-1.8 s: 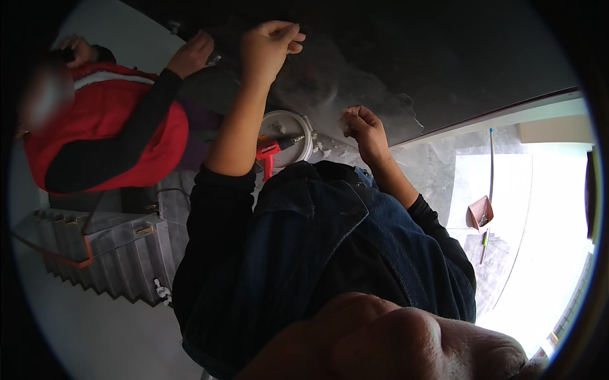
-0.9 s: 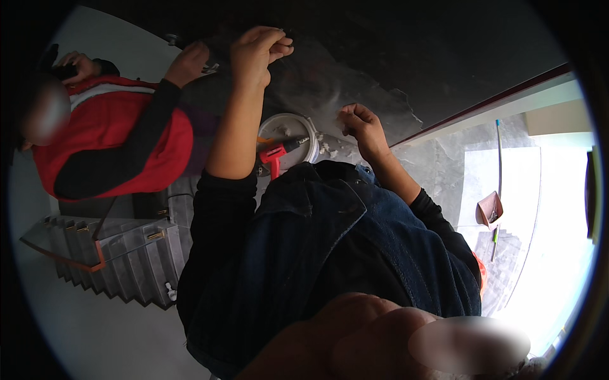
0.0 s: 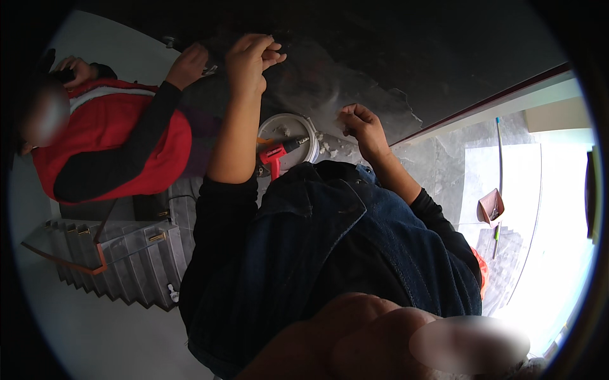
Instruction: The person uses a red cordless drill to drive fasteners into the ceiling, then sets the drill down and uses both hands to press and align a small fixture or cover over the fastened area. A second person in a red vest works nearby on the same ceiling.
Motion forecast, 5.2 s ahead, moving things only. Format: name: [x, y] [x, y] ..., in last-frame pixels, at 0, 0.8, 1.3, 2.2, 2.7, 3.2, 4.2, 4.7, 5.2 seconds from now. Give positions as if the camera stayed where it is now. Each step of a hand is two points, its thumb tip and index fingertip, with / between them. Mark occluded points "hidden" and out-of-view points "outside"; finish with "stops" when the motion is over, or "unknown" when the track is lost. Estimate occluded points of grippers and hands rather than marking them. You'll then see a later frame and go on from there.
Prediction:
left hand: [269, 37]/[271, 36] [287, 34]/[291, 39] [287, 32]/[290, 38] [292, 39]/[301, 42] [290, 34]/[289, 39] stops

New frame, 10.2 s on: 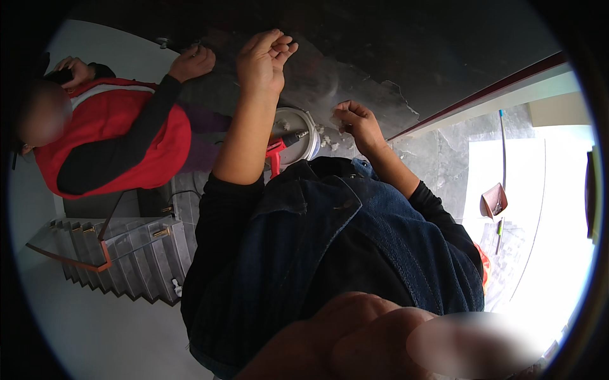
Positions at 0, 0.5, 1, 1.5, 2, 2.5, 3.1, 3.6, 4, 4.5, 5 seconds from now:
crumpled wad of clear plastic film: [337, 118] [337, 117] [336, 116] [335, 117] [336, 118] [335, 107] [304, 76] [311, 74] [323, 82] [327, 87] [328, 85]
left hand: [274, 31]/[276, 32] [276, 33]/[277, 35] [269, 33]/[277, 37] [275, 32]/[277, 35] [278, 36]/[278, 39] [286, 45]/[284, 50] [293, 64]/[292, 63] [304, 78]/[301, 72] [295, 68]/[298, 62] [295, 34]/[299, 34] [293, 33]/[292, 37]

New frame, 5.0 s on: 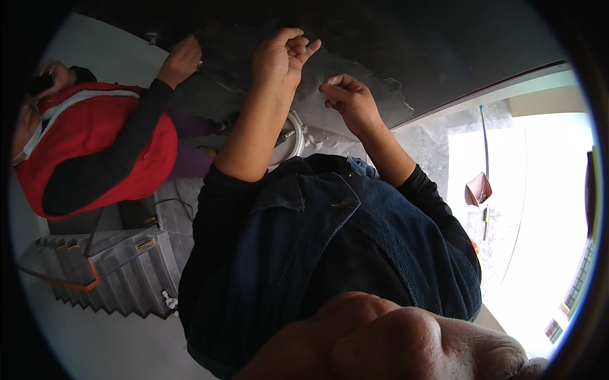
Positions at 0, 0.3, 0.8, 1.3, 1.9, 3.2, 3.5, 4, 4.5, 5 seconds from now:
crumpled wad of clear plastic film: [330, 84] [332, 84] [333, 83] [332, 84] [329, 88] [330, 95] [333, 95] [332, 97] [330, 100] [331, 103]
left hand: [297, 30]/[295, 34] [295, 31]/[294, 35] [291, 33]/[294, 34] [293, 32]/[293, 36] [271, 27]/[278, 29] [270, 24]/[274, 23] [268, 22]/[270, 23] [273, 23]/[271, 26] [265, 35]/[274, 34] [268, 27]/[270, 30]
right hand: [327, 86]/[330, 84] [329, 86]/[332, 83] [329, 86]/[332, 84] [328, 88]/[331, 85] [326, 91]/[328, 88] [326, 97]/[328, 96] [328, 97]/[330, 96] [327, 99]/[330, 97] [326, 102]/[330, 100] [328, 105]/[331, 103]

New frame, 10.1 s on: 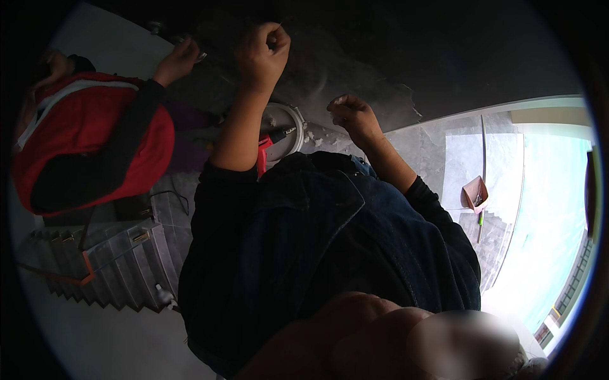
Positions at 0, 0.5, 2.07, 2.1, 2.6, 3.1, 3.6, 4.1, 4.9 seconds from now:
crumpled wad of clear plastic film: [337, 103] [337, 103] [336, 105] [336, 104] [336, 105] [336, 105] [337, 104] [327, 82] [335, 101]
left hand: [278, 28]/[277, 26] [281, 26]/[276, 23] [284, 40]/[282, 39] [285, 41]/[283, 41] [282, 25]/[275, 23] [282, 25]/[278, 23] [285, 32]/[282, 29] [314, 76]/[324, 77] [280, 27]/[276, 25]
right hand: [333, 107]/[335, 104] [333, 107]/[335, 103] [332, 108]/[334, 106] [332, 108]/[334, 106] [331, 109]/[333, 106] [331, 108]/[334, 106] [332, 107]/[334, 105] [335, 76]/[329, 75] [336, 87]/[332, 97]

